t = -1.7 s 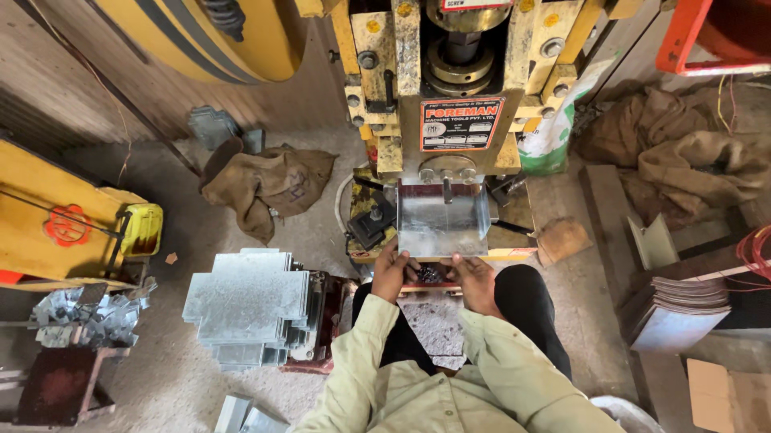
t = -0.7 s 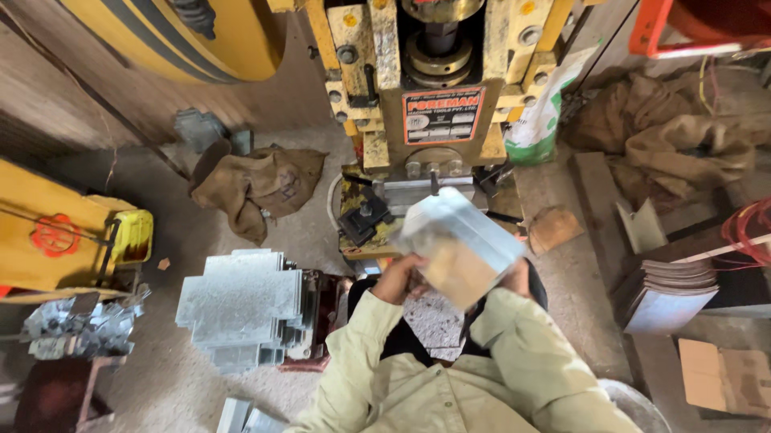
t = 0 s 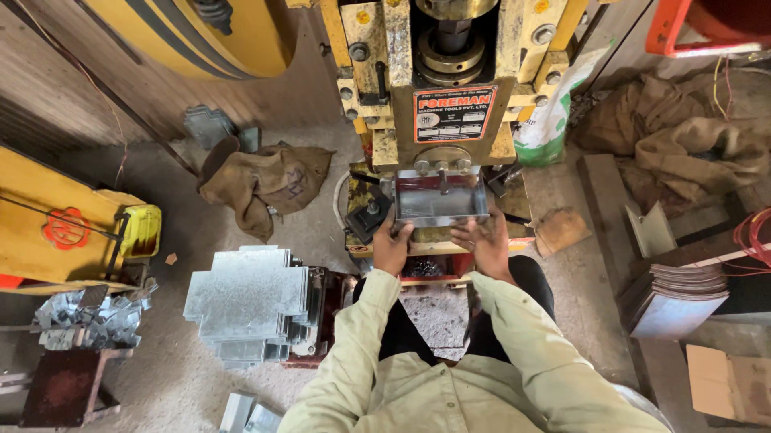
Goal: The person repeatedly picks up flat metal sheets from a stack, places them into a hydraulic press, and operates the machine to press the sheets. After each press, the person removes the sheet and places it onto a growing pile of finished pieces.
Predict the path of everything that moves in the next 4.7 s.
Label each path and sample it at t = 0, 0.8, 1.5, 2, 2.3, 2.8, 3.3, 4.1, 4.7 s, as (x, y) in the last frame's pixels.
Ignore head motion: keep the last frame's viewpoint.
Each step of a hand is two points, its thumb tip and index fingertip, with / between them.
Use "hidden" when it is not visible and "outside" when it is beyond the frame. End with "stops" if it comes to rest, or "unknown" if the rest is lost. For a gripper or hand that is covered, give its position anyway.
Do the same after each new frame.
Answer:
folded metal sheet: (441, 201) (441, 199) (427, 247) outside hidden hidden hidden hidden hidden
notched metal sheet: (247, 295) (247, 295) (247, 295) (247, 295) (247, 295) (224, 301) (231, 332) (252, 424) (252, 424)
notched metal sheet: hidden hidden hidden hidden hidden hidden (252, 297) (239, 290) (223, 328)
left hand: (410, 224)/(398, 206) (416, 221)/(390, 195) (395, 294)/(396, 286) (385, 295)/(383, 284) (292, 250)/(279, 237) (267, 291)/(251, 272) (224, 361)/(230, 355) (259, 254)/(238, 239) (204, 347)/(166, 367)
right hand: (470, 221)/(481, 205) (466, 216)/(490, 190) (467, 263)/(477, 245) outside (357, 318)/(343, 324) (449, 300)/(448, 297) (431, 316)/(430, 311) (441, 312)/(441, 304) (429, 317)/(428, 308)

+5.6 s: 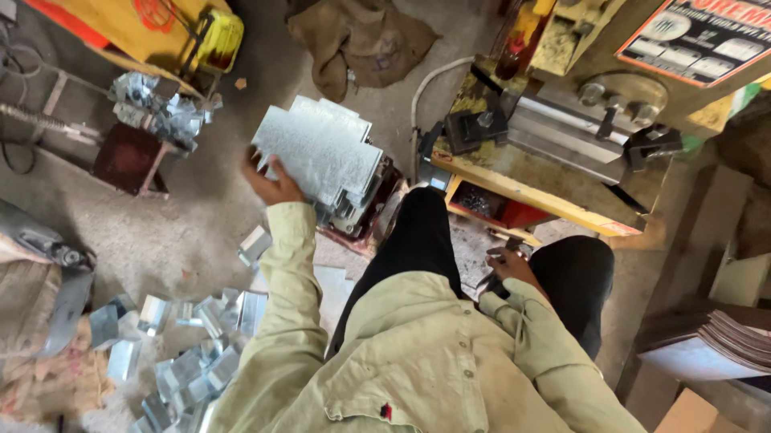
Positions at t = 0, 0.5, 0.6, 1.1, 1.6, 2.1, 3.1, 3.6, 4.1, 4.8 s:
notched metal sheet: (316, 150) (314, 160) (306, 161) (307, 173) (483, 203) (527, 198) (554, 166) (566, 146) (570, 167) (550, 166)
left hand: (275, 161)/(253, 151) (347, 159)/(329, 133) (338, 167)/(317, 141) (281, 188)/(255, 188) (436, 193)/(418, 170) (488, 196)/(484, 192) (491, 165)/(501, 168) (476, 163)/(498, 169) (512, 183)/(537, 175) (500, 182)/(500, 173)
right hand: (484, 257)/(486, 250) (483, 253)/(484, 246) (483, 257)/(485, 249) (481, 255)/(485, 247) (548, 261)/(527, 250) (577, 241)/(574, 227) (619, 206)/(609, 193) (657, 197)/(620, 179) (542, 239)/(526, 235) (592, 226)/(609, 203)

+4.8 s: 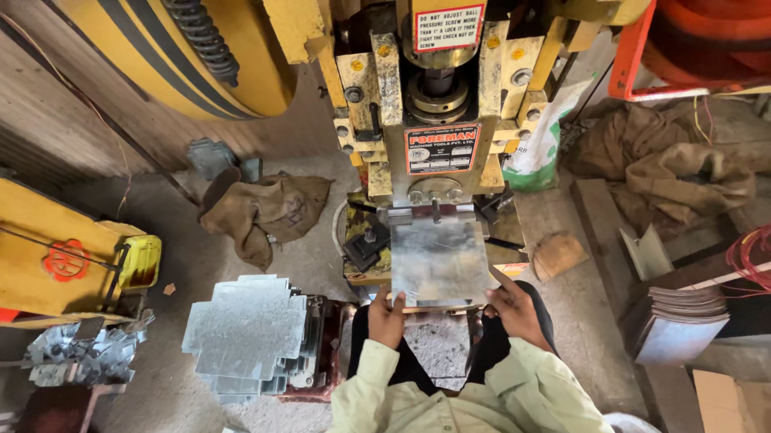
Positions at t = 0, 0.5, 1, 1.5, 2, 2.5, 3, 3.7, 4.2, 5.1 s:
notched metal sheet: (438, 260) (439, 253) (439, 245) (436, 246) (435, 245) (437, 228) (458, 261) (433, 237) (433, 225) (428, 269)
left hand: (402, 291)/(401, 283) (390, 282)/(400, 280) (380, 273)/(411, 285) (403, 280)/(403, 269) (396, 279)/(398, 268) (418, 291)/(428, 293) (432, 274)/(435, 284) (409, 272)/(396, 256) (402, 253)/(386, 240) (409, 340)/(403, 324)
right hand: (490, 294)/(493, 270) (497, 266)/(488, 266) (495, 239)/(481, 240) (451, 284)/(445, 285) (448, 280)/(440, 288) (451, 285)/(445, 282) (500, 277)/(475, 277) (458, 262)/(475, 234) (463, 248)/(480, 226) (448, 281)/(452, 272)

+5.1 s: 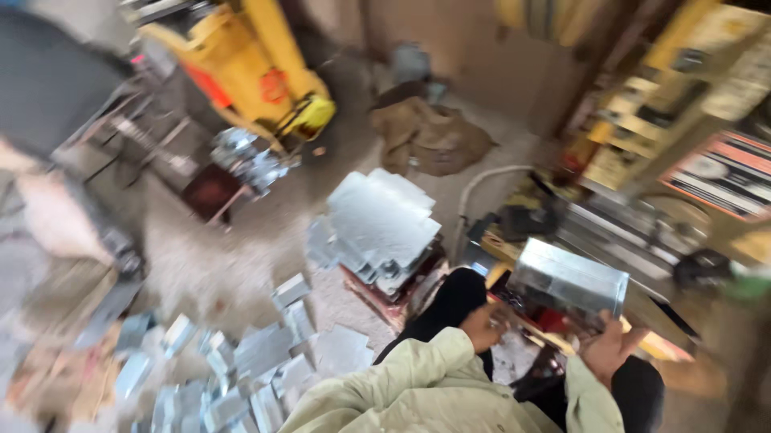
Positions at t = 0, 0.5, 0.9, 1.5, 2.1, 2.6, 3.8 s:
notched metal sheet: (571, 281) (290, 368) hidden hidden hidden hidden hidden
notched metal sheet: (381, 219) (381, 219) (381, 219) (372, 221) (372, 228) (377, 221) (599, 278)
left hand: (508, 325)/(511, 308) (493, 337)/(499, 322) (371, 260)/(359, 247) (366, 249)/(355, 257) (352, 252)/(347, 256) (369, 236)/(353, 230) (541, 281)/(544, 264)
right hand: (590, 305)/(596, 301) (391, 341)/(382, 323) (496, 314)/(491, 308) (510, 334)/(506, 330) (512, 335)/(507, 331) (522, 322)/(517, 319) (628, 333)/(653, 316)

